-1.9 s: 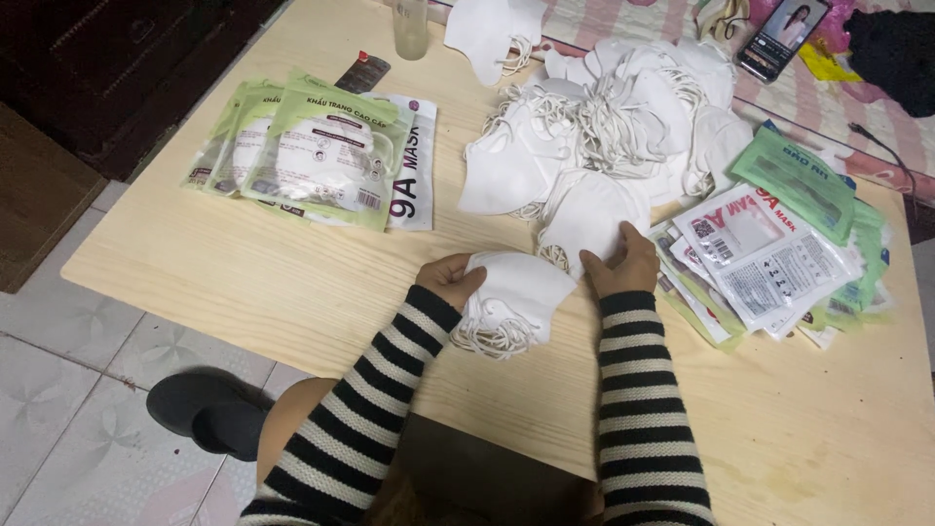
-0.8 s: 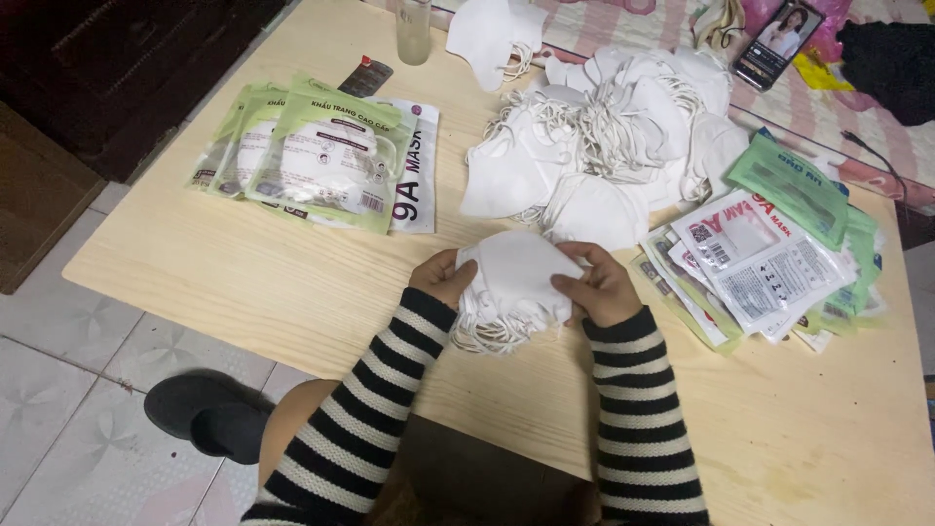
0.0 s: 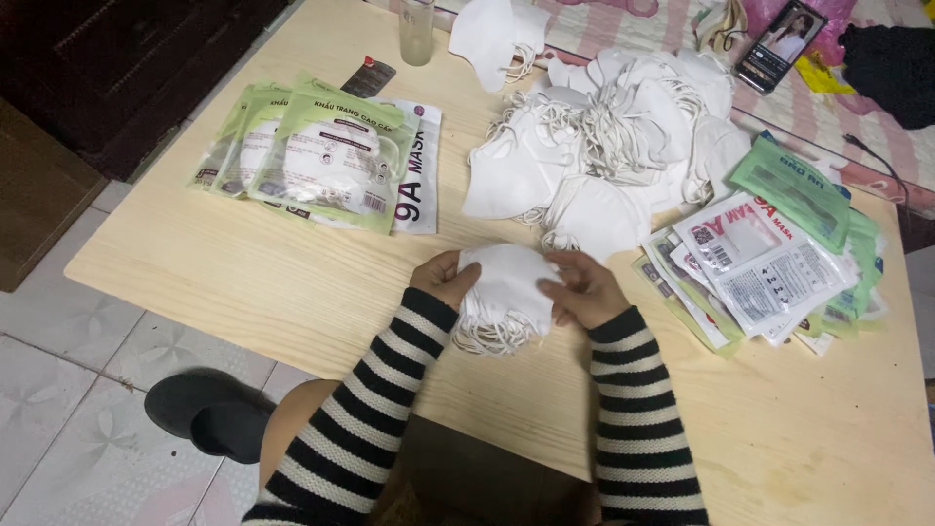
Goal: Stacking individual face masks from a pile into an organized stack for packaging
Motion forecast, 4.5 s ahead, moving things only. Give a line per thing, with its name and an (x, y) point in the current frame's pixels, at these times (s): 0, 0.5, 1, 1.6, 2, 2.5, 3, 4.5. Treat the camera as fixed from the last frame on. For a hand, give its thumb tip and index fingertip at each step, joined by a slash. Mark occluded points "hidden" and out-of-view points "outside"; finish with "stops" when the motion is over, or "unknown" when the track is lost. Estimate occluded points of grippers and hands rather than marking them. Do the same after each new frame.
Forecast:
white face mask: (598, 215) (594, 220) (595, 226) (595, 249) (531, 287) (547, 283) (530, 293) hidden
white face mask: hidden hidden hidden hidden (601, 214) (601, 214) (601, 214) (578, 278)
left hand: (479, 260)/(476, 255) (485, 272)/(485, 262) (485, 286)/(502, 264) (484, 285)/(491, 281) (487, 256)/(484, 271) (479, 261)/(478, 258) (493, 268)/(493, 256) (478, 253)/(485, 242)
right hand: (543, 289)/(548, 259) (588, 253)/(643, 219) (625, 242)/(636, 236) (632, 258)/(646, 249) (577, 276)/(581, 265) (593, 274)/(595, 264) (577, 275)/(582, 268) (611, 256)/(623, 248)

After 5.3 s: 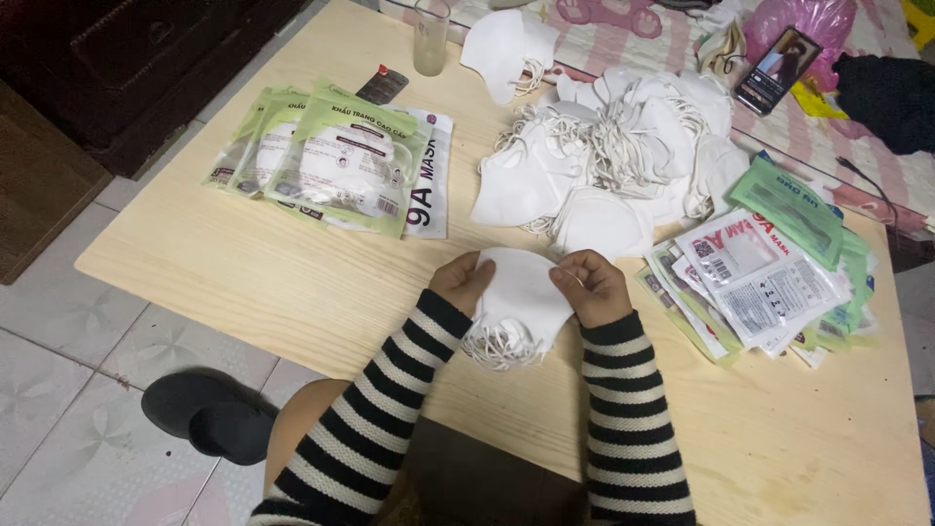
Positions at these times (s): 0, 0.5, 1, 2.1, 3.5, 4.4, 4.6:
white face mask: (602, 224) (594, 226) (590, 224) (647, 333) (551, 311) hidden hidden
right hand: (557, 271)/(562, 266) (598, 237)/(636, 205) (593, 236)/(616, 202) (667, 281)/(674, 267) (574, 284)/(578, 272) (596, 238)/(631, 212) (592, 241)/(630, 220)

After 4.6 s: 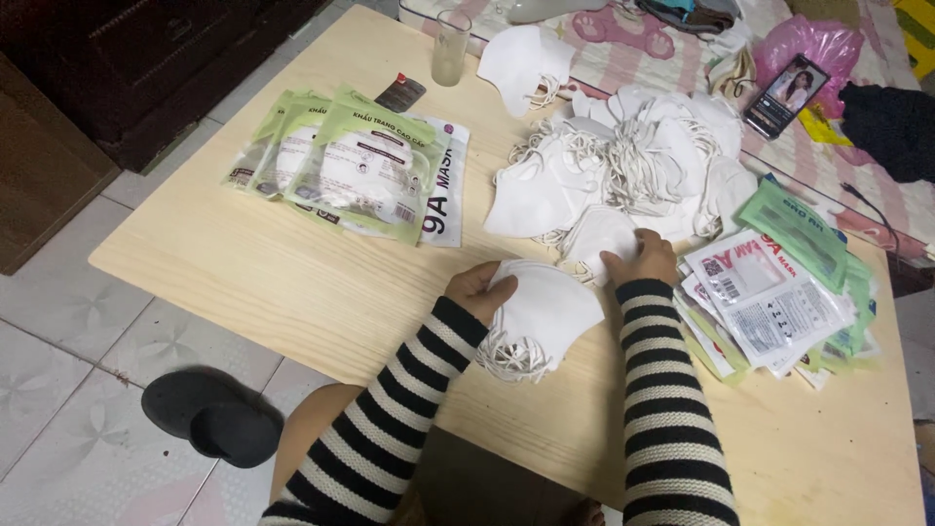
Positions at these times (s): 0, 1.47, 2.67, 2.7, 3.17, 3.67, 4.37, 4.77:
stack of white face masks: (536, 317) (543, 318) (533, 323) (534, 324) (524, 324) (519, 336) (520, 342) (527, 335)
white face mask: (600, 238) (656, 238) (600, 244) (603, 244) (612, 295) (556, 314) (564, 317) (536, 311)
left hand: (516, 274)/(516, 260) (522, 279)/(520, 268) (509, 282)/(510, 271) (509, 283)/(509, 272) (510, 286)/(509, 275) (507, 277)/(511, 274) (510, 292)/(518, 280) (502, 284)/(494, 274)
right hand: (602, 254)/(640, 235) outside (620, 235)/(631, 231) (624, 235)/(634, 230) (644, 288)/(651, 263) (577, 297)/(577, 285) (578, 298)/(578, 290) (565, 288)/(563, 278)

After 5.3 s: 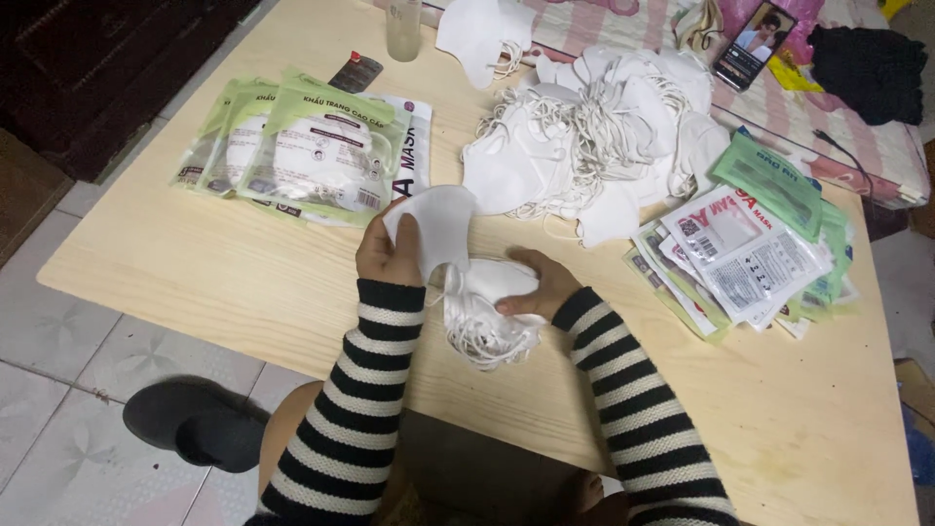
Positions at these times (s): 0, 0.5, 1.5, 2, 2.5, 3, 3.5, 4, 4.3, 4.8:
stack of white face masks: (494, 308) (570, 218) (586, 208) stops
white face mask: (435, 226) (457, 240) (488, 271) (488, 275) hidden hidden hidden hidden hidden hidden
white face mask: hidden hidden (553, 256) (524, 299) (513, 300) hidden hidden hidden hidden hidden
small stack of white face masks: hidden hidden hidden hidden (507, 301) (504, 291) (501, 292) (490, 275) (484, 269) (496, 300)
white face mask: hidden hidden hidden hidden hidden (570, 240) (564, 240) (573, 261) (575, 285) (522, 297)
left hand: (410, 219)/(412, 206) (426, 225)/(434, 221) (467, 248)/(476, 245) (478, 256)/(489, 253) (490, 259)/(497, 253) (475, 258)/(483, 254) (472, 257)/(482, 254) (457, 249)/(464, 239) (442, 241)/(449, 230) (470, 257)/(482, 257)
right hand: (493, 307)/(509, 252) (572, 236)/(622, 173) (577, 238)/(585, 236) (535, 265)/(542, 257) (522, 263)/(527, 255) (575, 250)/(598, 222) (583, 242)/(591, 235) (602, 246)/(614, 231) (609, 255)/(614, 239) (543, 270)/(545, 253)

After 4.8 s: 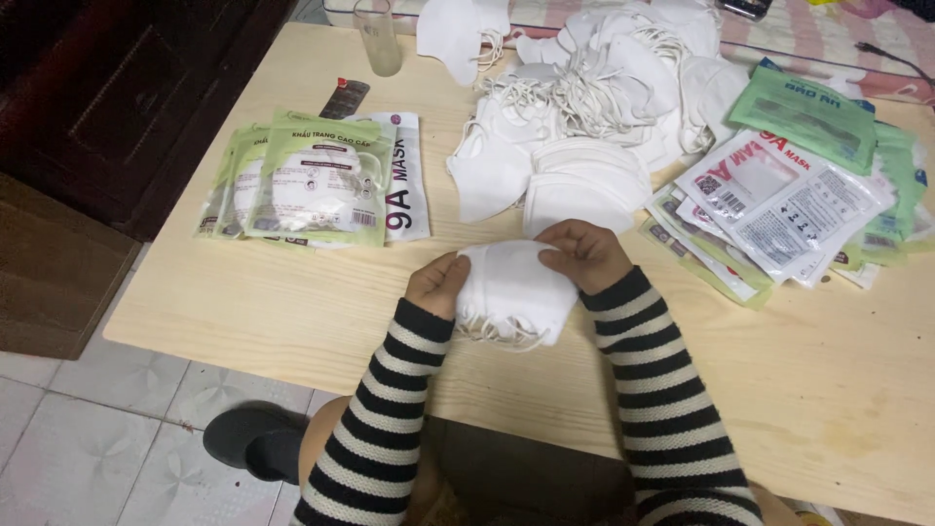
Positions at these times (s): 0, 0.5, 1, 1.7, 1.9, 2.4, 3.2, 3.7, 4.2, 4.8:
white face mask: hidden hidden hidden hidden (563, 215) (563, 216) (565, 218) (562, 230) (579, 240) (512, 281)
right hand: (541, 257)/(541, 239) (527, 260)/(528, 244) (555, 246)/(554, 233) (525, 250)/(536, 233) (570, 234)/(596, 190) (586, 235)/(605, 205) (587, 230)/(602, 206) (592, 219)/(603, 215) (621, 220)/(632, 204) (539, 256)/(545, 242)

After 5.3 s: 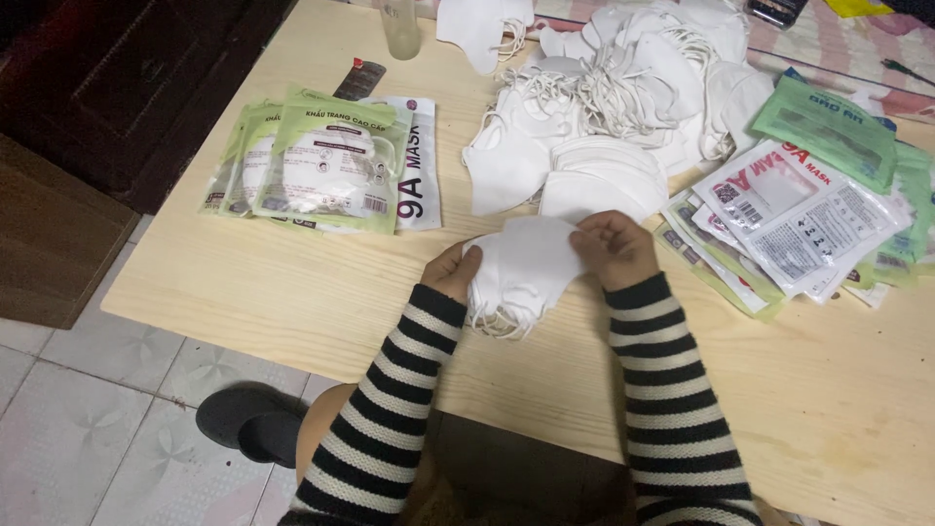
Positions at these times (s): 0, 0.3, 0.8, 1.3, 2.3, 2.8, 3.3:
small stack of white face masks: (501, 289) (514, 288) stops
white face mask: hidden hidden (576, 210) (576, 215) (520, 271) hidden hidden
white face mask: hidden hidden hidden hidden (584, 202) (583, 210) (607, 204)
left hand: (473, 244)/(484, 241) (478, 244)/(486, 237) (488, 259)/(490, 242) stops
right hand: (572, 238)/(577, 225) (558, 249)/(562, 239) (588, 224)/(599, 213) (616, 217)/(627, 211) (554, 240)/(561, 237) (596, 233)/(635, 192) (655, 201)/(662, 199)

